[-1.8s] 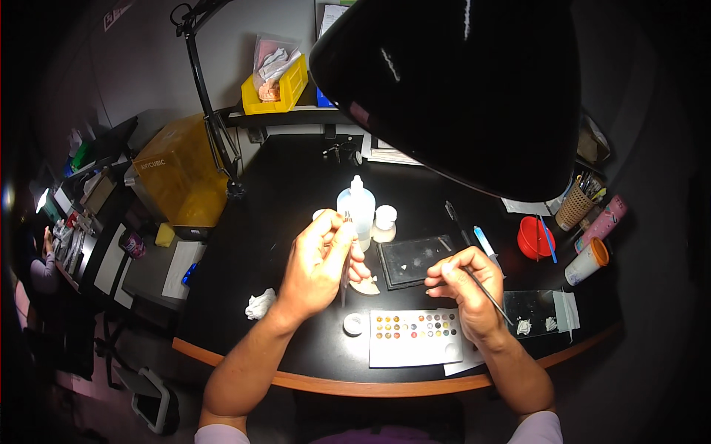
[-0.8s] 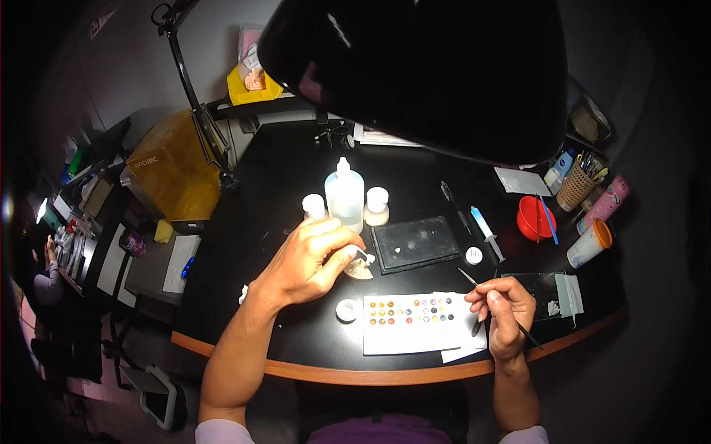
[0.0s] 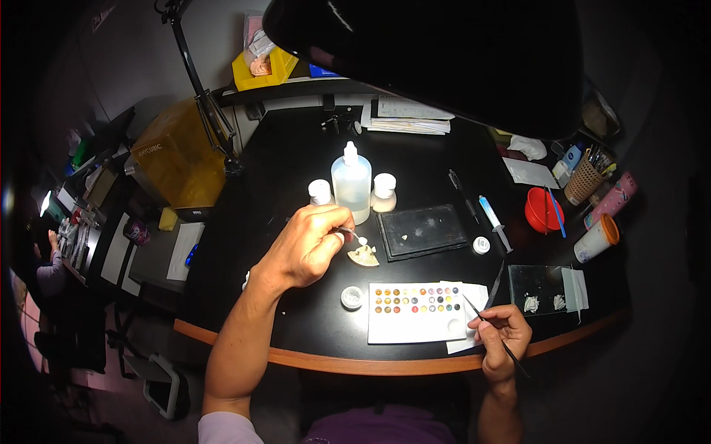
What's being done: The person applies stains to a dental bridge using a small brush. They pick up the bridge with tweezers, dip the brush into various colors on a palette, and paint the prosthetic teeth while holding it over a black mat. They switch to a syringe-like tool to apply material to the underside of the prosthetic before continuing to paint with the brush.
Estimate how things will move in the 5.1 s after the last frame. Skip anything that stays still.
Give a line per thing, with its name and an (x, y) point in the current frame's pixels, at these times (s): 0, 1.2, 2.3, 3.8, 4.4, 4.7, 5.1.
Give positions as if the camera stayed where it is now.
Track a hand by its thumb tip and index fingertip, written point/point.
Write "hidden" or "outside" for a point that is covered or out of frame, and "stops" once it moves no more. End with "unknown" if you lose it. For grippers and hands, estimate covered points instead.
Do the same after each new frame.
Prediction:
thin black paintbrush: (495, 335) (499, 353) (500, 348) (472, 302) (457, 326) stops
metal tweezers: (345, 231) (359, 248) (365, 251) (383, 253) (387, 267) stops
small white dental prosthetic: (362, 241) (368, 258) hidden (391, 262) (393, 276) stops
left hand: (340, 239)/(345, 235) (350, 254)/(348, 249) (356, 255)/(355, 253) (377, 257)/(404, 239) (382, 270)/(406, 252) (384, 273)/(409, 256) (385, 275)/(408, 255)
right hand: (484, 323)/(484, 314) (478, 339)/(479, 339) (479, 336)/(477, 337) (438, 291)/(437, 282) (413, 301)/(423, 300) stops

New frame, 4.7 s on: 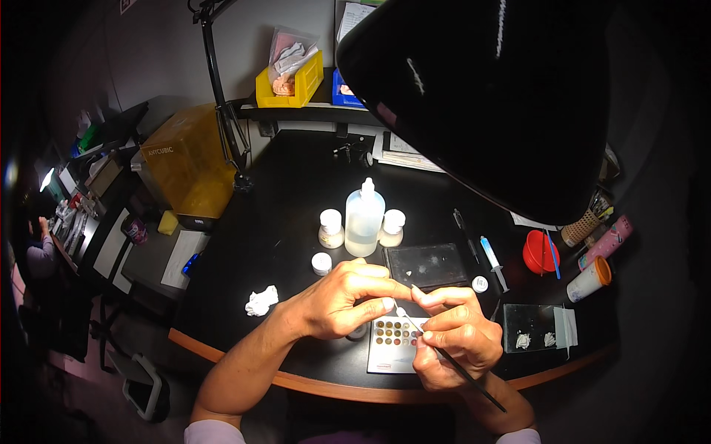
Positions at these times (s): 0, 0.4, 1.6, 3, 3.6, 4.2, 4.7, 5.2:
thin black paintbrush: (454, 364) (456, 364) (459, 366) (460, 364) (482, 344) (428, 344) (421, 342) (417, 344)
metal tweezers: (394, 303) (393, 303) (391, 306) (392, 308) (378, 279) (361, 308) (364, 316) (369, 319)
small white dental prosthetic: (400, 312) (399, 312) (396, 316) (397, 317) (390, 287) (380, 313) (378, 326) (384, 329)
left hand: (390, 307)/(415, 292) (391, 309)/(413, 291) (387, 314)/(407, 294) (386, 311)/(412, 296) (347, 298)/(391, 280) (346, 335)/(365, 306) (349, 334)/(364, 318) (350, 335)/(365, 321)
right hand: (414, 338)/(425, 339) (416, 337)/(425, 339) (421, 339)/(427, 340) (421, 340)/(428, 341) (449, 329)/(457, 328) (393, 339)/(391, 334) (387, 340)/(387, 335) (385, 341)/(383, 337)

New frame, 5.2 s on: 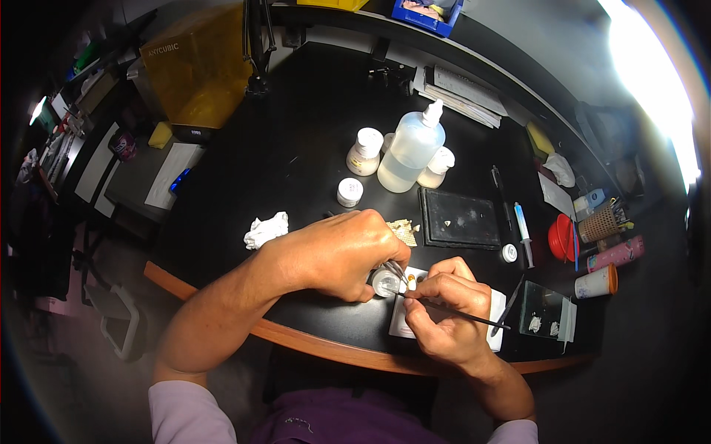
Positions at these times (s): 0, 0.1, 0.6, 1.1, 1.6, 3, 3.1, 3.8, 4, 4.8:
thin black paintbrush: (451, 310) (450, 310) (449, 311) (453, 305) (633, 216) (649, 190) (650, 188) (495, 311) (495, 310) (483, 330)
metal tweezers: (394, 270) (395, 269) (394, 269) (392, 265) (390, 251) (404, 234) (411, 237) (415, 251) (417, 253) (417, 260)
small white dental prosthetic: (411, 284) (411, 283) (410, 283) (409, 279) (407, 260) (412, 243) (417, 246) (422, 260) (424, 263) (423, 271)
black swing-arm desk lamp: (655, 83) (655, 83) (655, 83) (655, 83) (655, 83) hidden hidden (612, 63) stops
left hand: (369, 285)/(390, 270) (369, 286)/(389, 270) (369, 287)/(389, 269) (369, 286)/(388, 265) (369, 286)/(388, 253) (397, 236)/(422, 221) (403, 237)/(428, 222) (412, 254)/(434, 239) (413, 258)/(437, 241) (411, 264)/(438, 246)
right hand: (413, 300)/(413, 295) (412, 300)/(412, 294) (411, 300)/(412, 294) (421, 296)/(424, 291) (643, 252)/(638, 222) unknown

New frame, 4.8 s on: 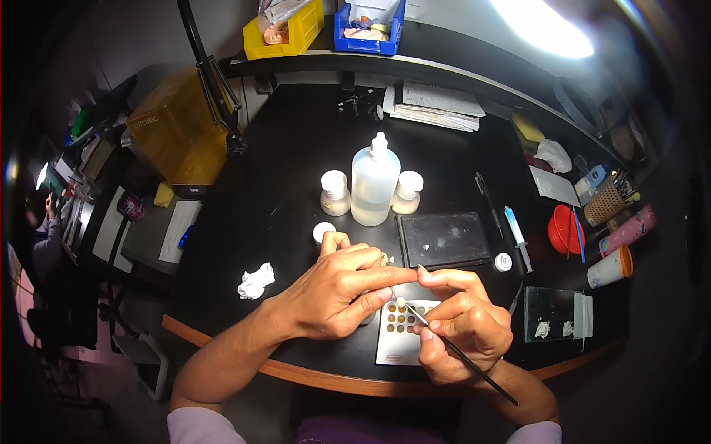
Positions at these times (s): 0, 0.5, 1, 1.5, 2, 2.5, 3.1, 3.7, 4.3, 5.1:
right hand: (418, 325)/(436, 330) (416, 327)/(433, 333) (419, 330)/(434, 333) (423, 329)/(438, 333) (427, 330)/(437, 333) (425, 334)/(435, 335) (419, 331)/(429, 334) (421, 332)/(432, 336) (416, 332)/(425, 329) (415, 335)/(421, 331)

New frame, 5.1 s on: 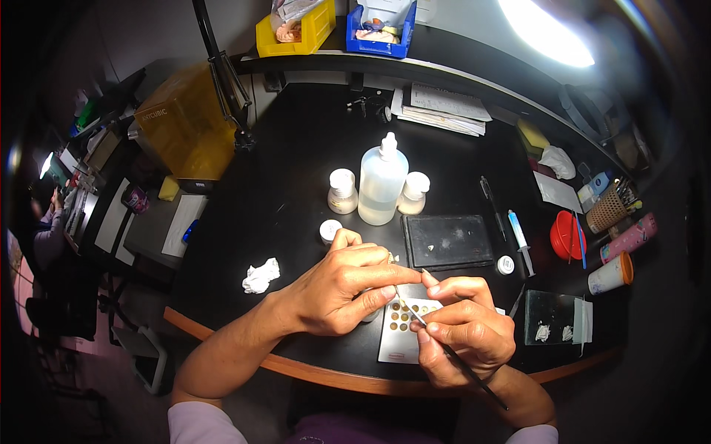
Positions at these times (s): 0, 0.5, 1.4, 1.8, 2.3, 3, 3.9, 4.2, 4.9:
thin black paintbrush: (455, 356) (458, 358) (459, 361) (466, 356) (462, 356) (465, 356) (431, 342) stops
metal tweezers: (397, 290) (397, 289) (396, 290) (398, 297) (399, 300) (400, 295) (367, 291) stops
small white dental prosthetic: (403, 301) (404, 301) (403, 301) (405, 305) (407, 308) (408, 304) (382, 301) stops
left hand: (393, 295)/(421, 278) (392, 296)/(422, 278) (391, 297)/(420, 275) (384, 301)/(414, 276) (382, 301)/(411, 281) (381, 297)/(414, 273) (356, 322)/(364, 298) stops
right hand: (417, 332)/(424, 328) (421, 333)/(432, 332) (426, 333)/(436, 336) (426, 327)/(440, 329) (424, 331)/(437, 333) (431, 336)/(442, 335) (395, 332)/(390, 321) stops

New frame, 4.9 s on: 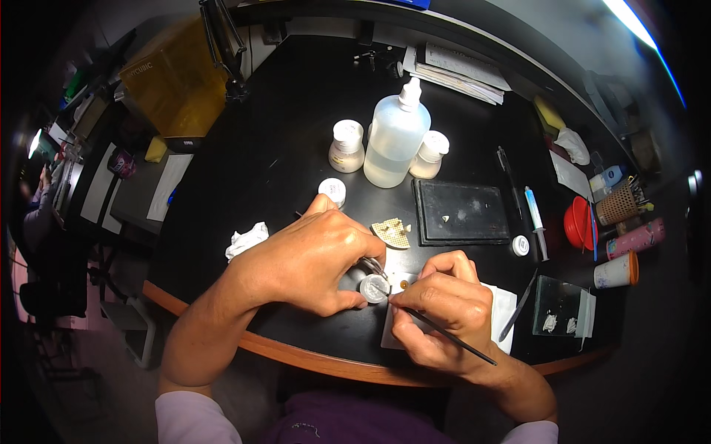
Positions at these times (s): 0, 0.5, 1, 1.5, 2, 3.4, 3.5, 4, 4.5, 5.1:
thin black paintbrush: (439, 330) (444, 329) (485, 319) (486, 343) (491, 352) (482, 354) stops
metal tweezers: (372, 266) (373, 266) (383, 244) (414, 270) (418, 272) stops
small white dental prosthetic: (391, 279) (391, 279) (398, 255) (424, 278) (428, 281) stops
left hand: (358, 302)/(368, 274) (358, 306)/(371, 273) (351, 269)/(386, 233) (397, 273)/(430, 246) (402, 274)/(433, 252) stops
right hand: (404, 313)/(398, 301) (408, 316)/(404, 305) (451, 301)/(460, 288) (444, 310)/(465, 314) (445, 311)/(473, 322) (441, 315)/(469, 327) (441, 315)/(469, 327) (445, 315)/(471, 328) (449, 324)/(476, 331) (449, 324)/(472, 331)

